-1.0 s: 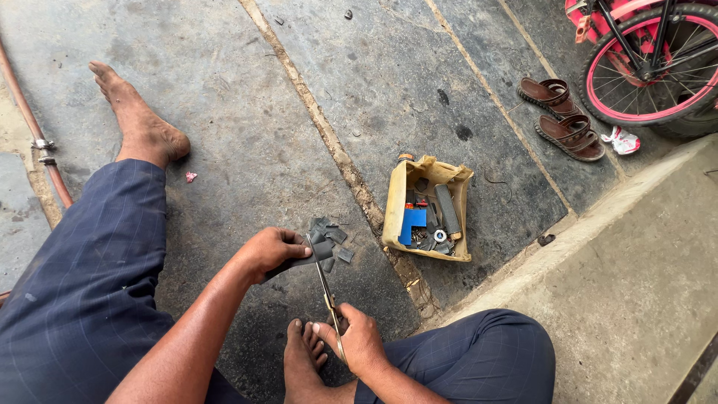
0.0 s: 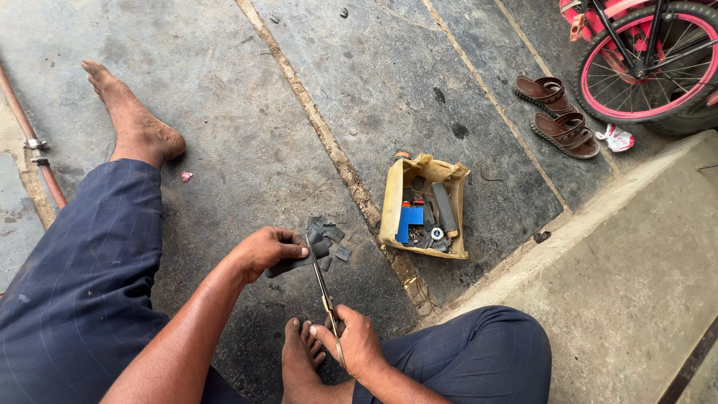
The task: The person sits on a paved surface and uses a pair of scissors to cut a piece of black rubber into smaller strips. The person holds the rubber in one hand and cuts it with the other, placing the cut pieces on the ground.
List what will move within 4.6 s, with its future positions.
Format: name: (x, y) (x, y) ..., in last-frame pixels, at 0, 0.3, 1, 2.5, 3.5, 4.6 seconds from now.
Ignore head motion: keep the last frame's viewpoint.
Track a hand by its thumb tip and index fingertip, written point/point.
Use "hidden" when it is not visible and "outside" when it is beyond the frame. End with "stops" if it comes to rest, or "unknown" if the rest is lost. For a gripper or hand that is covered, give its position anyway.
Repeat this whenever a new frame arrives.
metal scissors: (326, 301) (328, 302) (336, 297) (327, 309) (321, 281) (319, 284)
long black rubber strip: (292, 263) (290, 263) (276, 248) (307, 244) (308, 251) (302, 255)
left hand: (306, 254)/(304, 255) (307, 254)/(306, 255) (285, 239)/(280, 228) (298, 245)/(299, 243) (310, 244)/(307, 248) (304, 239)/(306, 245)
right hand: (313, 329)/(330, 329) (315, 330)/(331, 330) (322, 322)/(337, 326) (316, 346)/(328, 326) (311, 311)/(320, 309) (308, 311)/(318, 309)

